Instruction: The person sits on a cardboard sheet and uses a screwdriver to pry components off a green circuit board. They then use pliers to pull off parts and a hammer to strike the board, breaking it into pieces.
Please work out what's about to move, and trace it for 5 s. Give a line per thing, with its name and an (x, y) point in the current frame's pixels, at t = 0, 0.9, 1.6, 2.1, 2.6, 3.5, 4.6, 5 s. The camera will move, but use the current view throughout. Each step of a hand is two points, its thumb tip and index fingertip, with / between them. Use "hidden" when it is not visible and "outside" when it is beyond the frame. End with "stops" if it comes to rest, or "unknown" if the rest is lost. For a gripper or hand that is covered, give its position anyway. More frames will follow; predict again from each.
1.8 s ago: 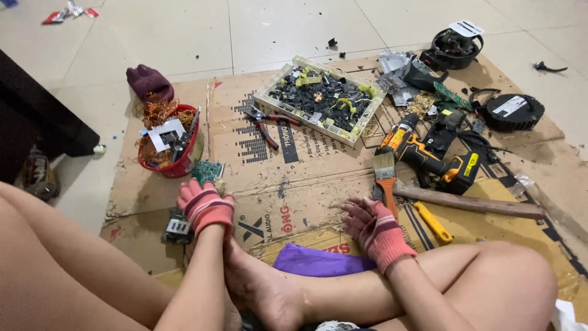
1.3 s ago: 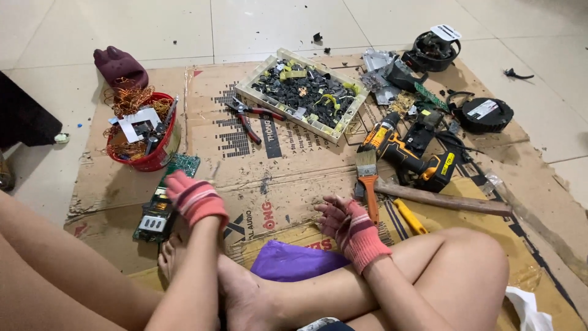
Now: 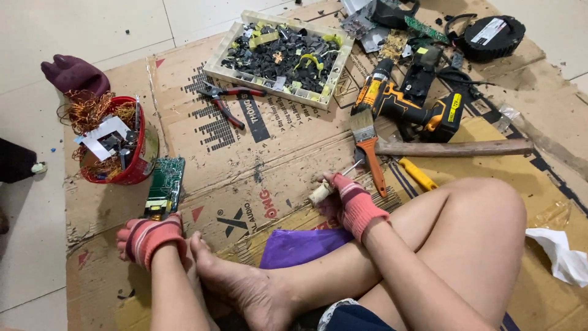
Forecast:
green circuit board: (162, 198) (170, 187) (199, 167) (214, 154) (227, 178) (221, 181) (204, 182) (220, 179)
screwdriver with wrapped beige handle: (331, 185) (331, 183) (329, 184) (326, 184) (326, 186) (288, 146) stops
left hand: (178, 215)/(131, 228) (190, 204)/(141, 216) (209, 190)/(173, 188) (230, 178)/(203, 182) (251, 190)/(220, 199) (192, 149)/(186, 150) (175, 146)/(174, 145) (161, 153)/(164, 152)
right hand: (323, 174)/(321, 182) (323, 171)/(318, 179) (319, 175)/(319, 182) (317, 173)/(316, 181) (314, 176)/(312, 183) (258, 199)/(269, 184) (225, 219)/(230, 176) (251, 214)/(251, 175)

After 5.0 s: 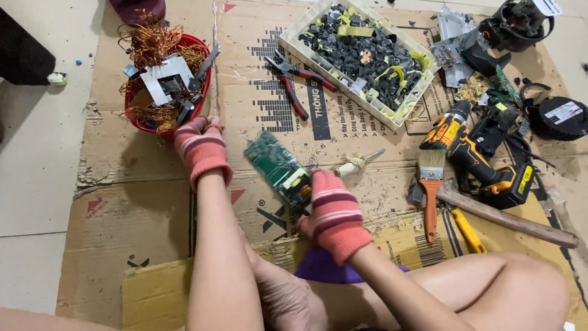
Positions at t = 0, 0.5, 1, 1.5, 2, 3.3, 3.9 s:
green circuit board: (287, 177) (309, 150) (302, 143) (300, 139) (302, 143) (282, 174) (280, 167)
left hand: (221, 120)/(222, 120) (244, 116)/(244, 115) (249, 105)/(246, 102) (241, 106)/(241, 106) (236, 102)/(238, 103) (233, 133)/(236, 134) (249, 141)/(245, 138)
right hand: (305, 223)/(315, 181) (325, 202)/(340, 161) (321, 192)/(335, 154) (321, 193)/(336, 152) (317, 198)/(338, 156) (294, 225)/(316, 179) (293, 208)/(317, 176)

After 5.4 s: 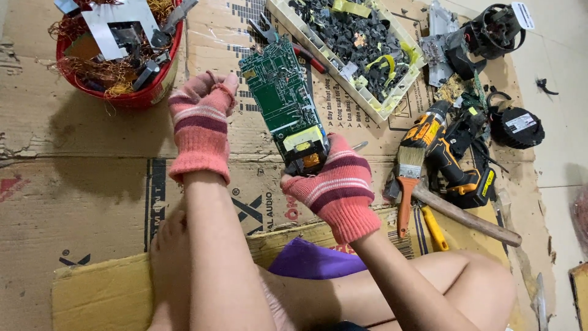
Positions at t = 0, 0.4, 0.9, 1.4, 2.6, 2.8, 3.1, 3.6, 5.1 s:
green circuit board: (289, 115) (284, 123) (281, 128) (281, 126) (259, 132) (266, 147) (282, 172) (292, 178) (313, 201)
left hand: (239, 74)/(234, 79) (241, 80)/(238, 61) (240, 76)/(244, 81) (234, 73)/(235, 74) (207, 67)/(217, 56) (207, 71)/(222, 60) (172, 175)/(170, 161) (61, 112)/(48, 111) (320, 215)/(316, 184)
right hand: (284, 181)/(320, 149) (282, 190)/(306, 154) (276, 197)/(312, 163) (278, 194)/(312, 162) (275, 197)/(305, 164) (271, 196)/(302, 162) (272, 186)/(303, 152) (296, 222)/(324, 182) (364, 164)/(362, 170)

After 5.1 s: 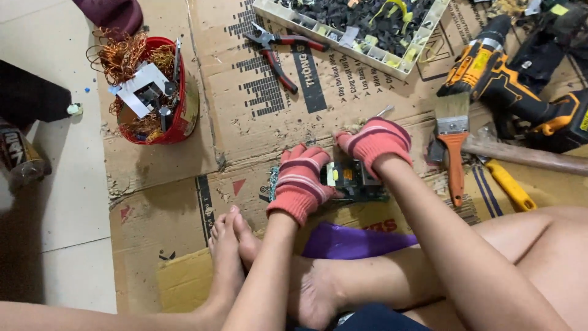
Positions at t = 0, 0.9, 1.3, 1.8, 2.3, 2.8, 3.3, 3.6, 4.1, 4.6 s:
green circuit board: (329, 181) (312, 165) (314, 172) (312, 172) (311, 168) (320, 174) (323, 167) (329, 169) (320, 189) (312, 189)
screwdriver with wrapped beige handle: (363, 125) (396, 181) (391, 181) (387, 180) (388, 183) (408, 175) (425, 160) (416, 163) (396, 168) (395, 172)
left hand: (337, 194)/(330, 163) (327, 181)/(311, 153) (347, 175)/(334, 183) (340, 184)/(332, 188) (335, 181)/(329, 182) (322, 183)/(314, 166) (326, 173)/(327, 146) (339, 179)/(322, 159) (345, 203)/(322, 182) (310, 167)/(281, 145)
right hand: (363, 132)/(374, 138) (411, 198)/(412, 186) (407, 200)/(408, 186) (405, 204)/(404, 190) (405, 209)/(406, 195) (417, 199)/(414, 192) (431, 178)/(423, 173) (422, 180)/(416, 177) (400, 190)/(399, 196) (401, 186)/(408, 199)

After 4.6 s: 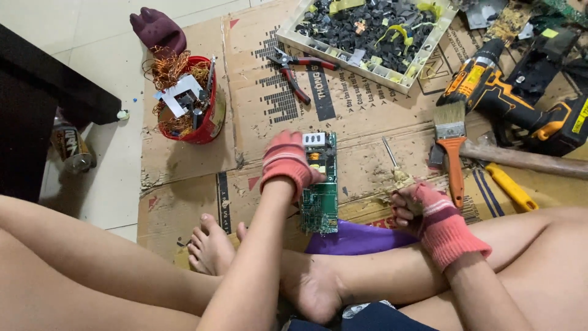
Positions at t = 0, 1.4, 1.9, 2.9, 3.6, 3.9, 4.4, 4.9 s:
green circuit board: (319, 182) (329, 169) (330, 166) (329, 167) (328, 164) (326, 164) (322, 165) (321, 165)
screwdriver with wrapped beige handle: (400, 177) (363, 156) (354, 141) (354, 148) (340, 135) (335, 139) (335, 152) (331, 157)
left hand: (317, 160)/(293, 143) (291, 132)/(289, 134) (294, 125)/(291, 129) (295, 129)/(293, 131) (294, 123)/(293, 130) (296, 127)/(293, 128) (297, 128)/(292, 129) (300, 135)/(291, 130)
right hand: (404, 186)/(411, 198) (370, 157)/(364, 156) (353, 138)/(353, 142) (353, 145)/(351, 158) (337, 133)/(345, 148) (329, 137)/(338, 150) (335, 150)/(342, 156) (334, 157)/(342, 160)

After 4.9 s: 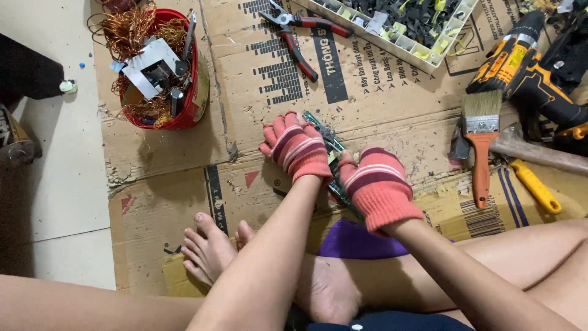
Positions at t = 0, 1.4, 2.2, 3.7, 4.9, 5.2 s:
screwdriver with wrapped beige handle: (347, 158) (354, 61) (358, 137) (336, 128) (400, 142) (400, 142)
left hand: (306, 126)/(294, 120) (298, 128)/(286, 121) (297, 125)/(291, 123) (295, 120)/(291, 121) (297, 121)/(290, 119) (298, 126)/(290, 120)
right hand: (353, 161)/(358, 161) (348, 64)/(363, 58) (364, 131)/(352, 137) (328, 136)/(331, 141) (423, 154)/(435, 140) (471, 166)/(498, 154)

